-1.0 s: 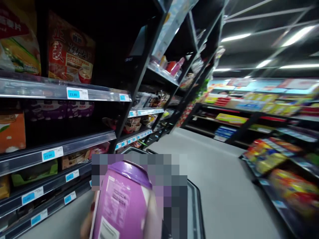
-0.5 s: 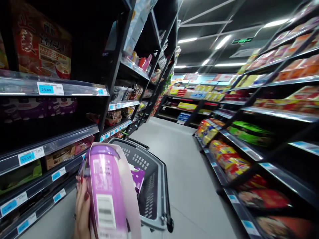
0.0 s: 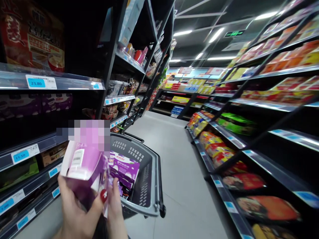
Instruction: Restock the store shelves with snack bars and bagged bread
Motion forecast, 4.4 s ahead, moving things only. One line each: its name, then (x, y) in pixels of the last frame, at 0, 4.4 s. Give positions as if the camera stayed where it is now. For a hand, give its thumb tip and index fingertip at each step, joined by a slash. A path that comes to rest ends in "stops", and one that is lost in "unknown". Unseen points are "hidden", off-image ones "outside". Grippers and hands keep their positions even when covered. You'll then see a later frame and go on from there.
purple milk tea multipack: (86, 163) (124, 171)
left hand: (98, 183)/(69, 161) (94, 169)/(63, 143)
right hand: (113, 175)/(97, 173) (97, 166)/(90, 161)

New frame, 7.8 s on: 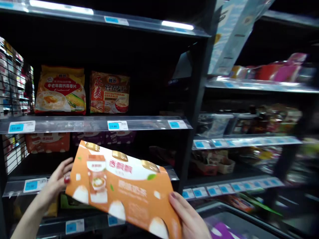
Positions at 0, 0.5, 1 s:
orange milk tea multipack: (124, 189) (142, 212) outside

